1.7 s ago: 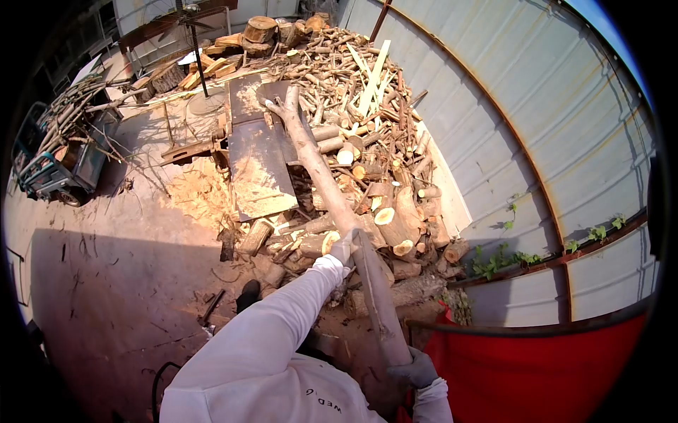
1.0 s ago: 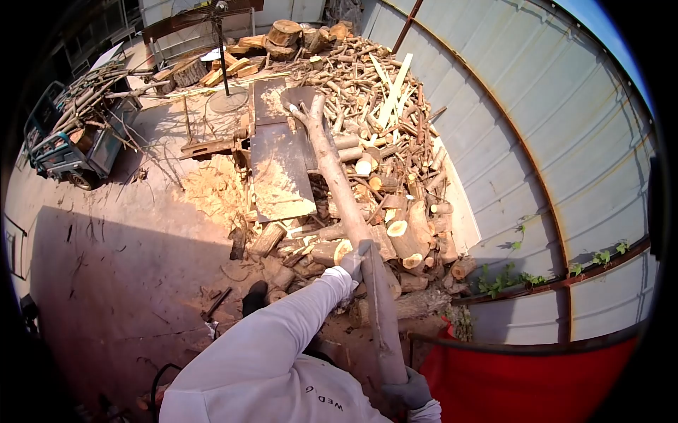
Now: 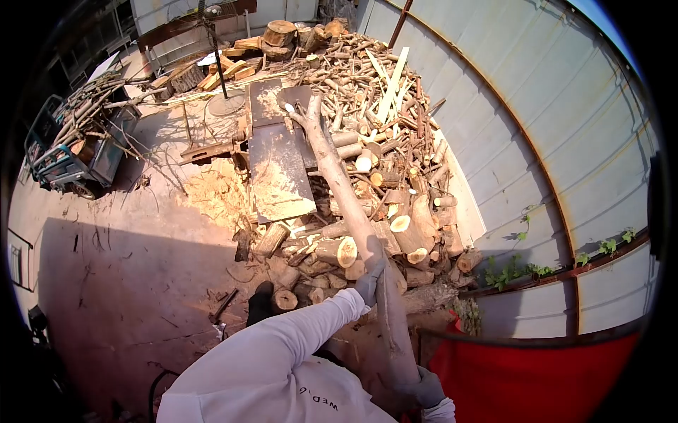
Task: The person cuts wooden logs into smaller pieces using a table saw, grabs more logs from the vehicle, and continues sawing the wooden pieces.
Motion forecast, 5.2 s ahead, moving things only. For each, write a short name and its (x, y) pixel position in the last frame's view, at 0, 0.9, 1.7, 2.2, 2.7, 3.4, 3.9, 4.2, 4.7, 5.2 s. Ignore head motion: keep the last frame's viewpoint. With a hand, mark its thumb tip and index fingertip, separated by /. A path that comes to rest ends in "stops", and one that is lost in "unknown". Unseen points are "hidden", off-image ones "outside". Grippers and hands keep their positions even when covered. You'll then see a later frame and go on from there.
long forked log: (363, 235) (362, 234) (362, 239) (366, 253) (365, 273) (368, 277) (357, 271) (365, 266) (379, 258) (380, 250)
left hand: (380, 259)/(388, 263) (376, 250)/(384, 260) (377, 265)/(385, 269) (390, 306)/(397, 302) (386, 333)/(394, 332) (381, 327)/(389, 321) (371, 316)/(383, 313) (376, 300)/(388, 296) (397, 297)/(408, 293) (402, 292)/(409, 288)
right hand: (398, 383)/(403, 369) (393, 378)/(401, 362) (392, 390)/(399, 376) outside/(420, 406) outside/(416, 406) outside/(420, 414) outside/(441, 419) outside/(446, 404) (454, 409)/(472, 387) (451, 399)/(469, 379)

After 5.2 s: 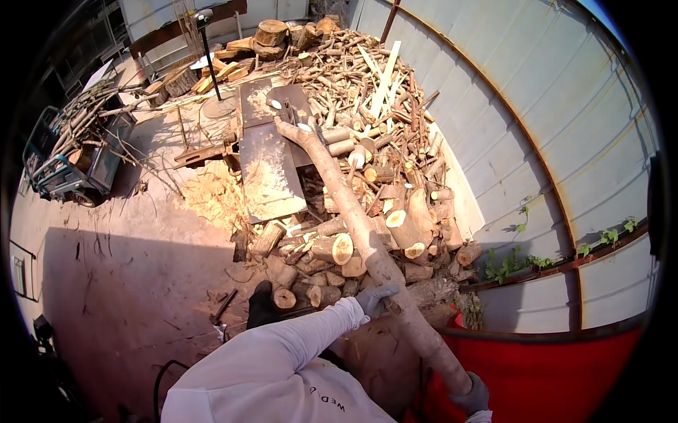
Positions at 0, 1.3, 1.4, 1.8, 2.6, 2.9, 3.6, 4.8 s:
long forked log: (370, 246) (109, 106) (103, 98) (91, 137) (63, 168) (60, 161) (52, 174) (72, 167)
left hand: (393, 289)/(401, 285) (164, 250)/(165, 216) (145, 239)/(143, 211) (76, 215)/(67, 204) (56, 168)/(58, 163) (54, 157)/(60, 145) (52, 171)/(54, 157) (66, 137)/(67, 140)
right hand: (448, 398)/(466, 377) (75, 135)/(85, 120) (87, 118)/(85, 122) (98, 128)/(91, 130) (103, 167)/(107, 160) (61, 144)/(69, 129) (103, 169)/(109, 167) (110, 192)/(116, 193)

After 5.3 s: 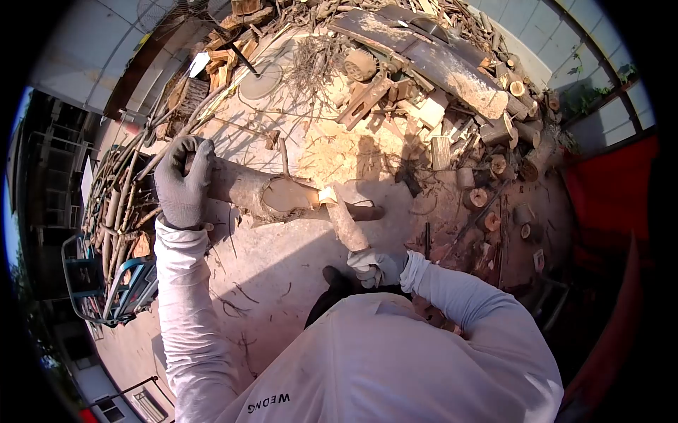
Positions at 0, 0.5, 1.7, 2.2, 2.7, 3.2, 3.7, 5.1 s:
long forked log: (278, 198) (269, 183) (278, 208) (263, 215) (311, 188) (357, 255) (292, 293) (408, 117)
short split branch stub: (345, 224) (349, 204) (328, 257) (399, 290) (538, 249) hidden hidden hidden
left hand: (205, 146)/(207, 153) (202, 131)/(204, 144) (203, 138)/(208, 149) (184, 156)/(184, 161) (237, 107)/(234, 113) (283, 275)/(278, 211) (210, 317)/(210, 291) (309, 252)/(298, 240)
right hand: (354, 261)/(367, 266) (357, 234)/(359, 225) (318, 251)/(308, 248) (418, 311)/(415, 319) (540, 266)/(533, 256) (384, 235)/(361, 245) (348, 244)/(327, 249) (392, 126)/(391, 135)

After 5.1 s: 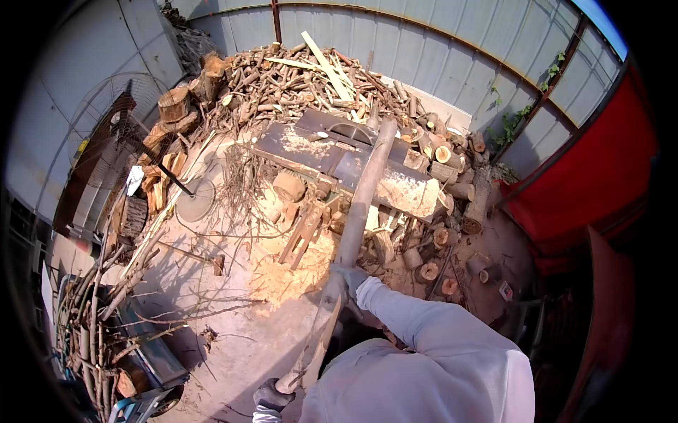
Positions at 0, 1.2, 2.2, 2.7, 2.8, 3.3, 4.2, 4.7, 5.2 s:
long forked log: (347, 252) (330, 227) (319, 246) (354, 219) (355, 214) (349, 204) (345, 196) (344, 197) (349, 203)
left hand: (294, 392)/(280, 383) (275, 374)/(259, 361) (253, 381)/(243, 370) (302, 329)/(288, 314) (301, 324)/(286, 308) (300, 319)/(286, 307) (294, 314)/(281, 303) (293, 313)/(279, 301) (308, 319)/(298, 309)
right hand: (335, 266)/(334, 270) (314, 245)/(312, 249) (302, 262)/(301, 263) (351, 224)/(356, 226) (347, 224)/(352, 228) (341, 226)/(343, 225) (333, 217)/(341, 225) (336, 228)/(339, 224) (341, 216)/(347, 222)

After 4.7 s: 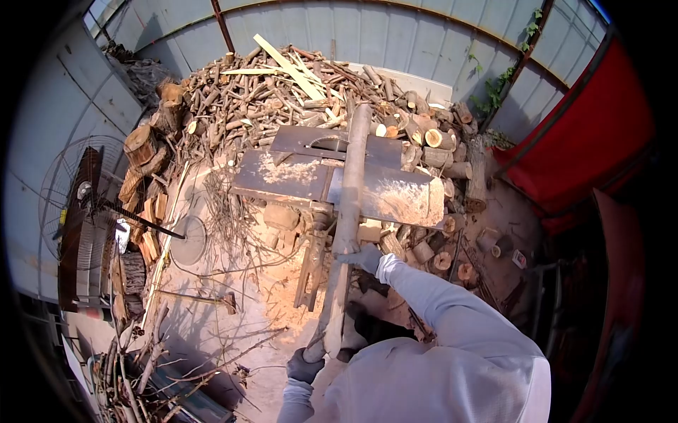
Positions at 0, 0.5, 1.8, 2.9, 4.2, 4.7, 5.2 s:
long forked log: (346, 227) (354, 237) (366, 241) (340, 233) (376, 214) (354, 211) (344, 211)
left hand: (324, 362)/(307, 351) (341, 364)/(327, 353) (344, 366)/(329, 349) (325, 362)/(311, 345) (349, 319)/(335, 306) (330, 312)/(322, 303) (317, 308)/(312, 298)
right hand: (346, 264)/(347, 256) (350, 258)/(357, 257) (370, 254)/(374, 264) (343, 248)/(347, 254) (354, 260)/(356, 264) (334, 253)/(339, 259) (322, 252)/(332, 260)

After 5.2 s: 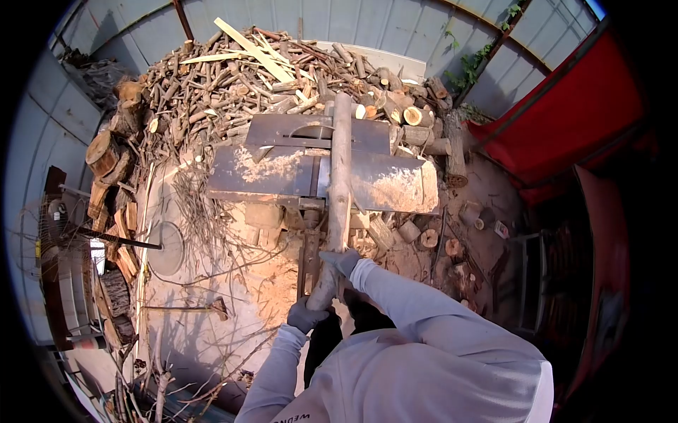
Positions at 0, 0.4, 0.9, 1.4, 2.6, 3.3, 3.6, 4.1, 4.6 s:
long forked log: (339, 206) (335, 206) (303, 225) (373, 200) (353, 171) (339, 168) (334, 166) (263, 214) (311, 230)
left hand: (326, 313)/(317, 302) (324, 314)/(313, 303) (319, 331)/(307, 319) (354, 288)/(340, 277) (349, 252)/(335, 246) (338, 250)/(319, 246) (334, 247)/(316, 244) (293, 285)/(283, 277) (316, 343)/(326, 318)
right hand: (322, 254)/(331, 259) (320, 255)/(329, 260) (299, 273)/(306, 267) (366, 230)/(366, 222) (351, 217)/(347, 222) (335, 212)/(343, 231) (329, 211)/(346, 232) (290, 272)/(293, 265) (332, 322)/(319, 291)

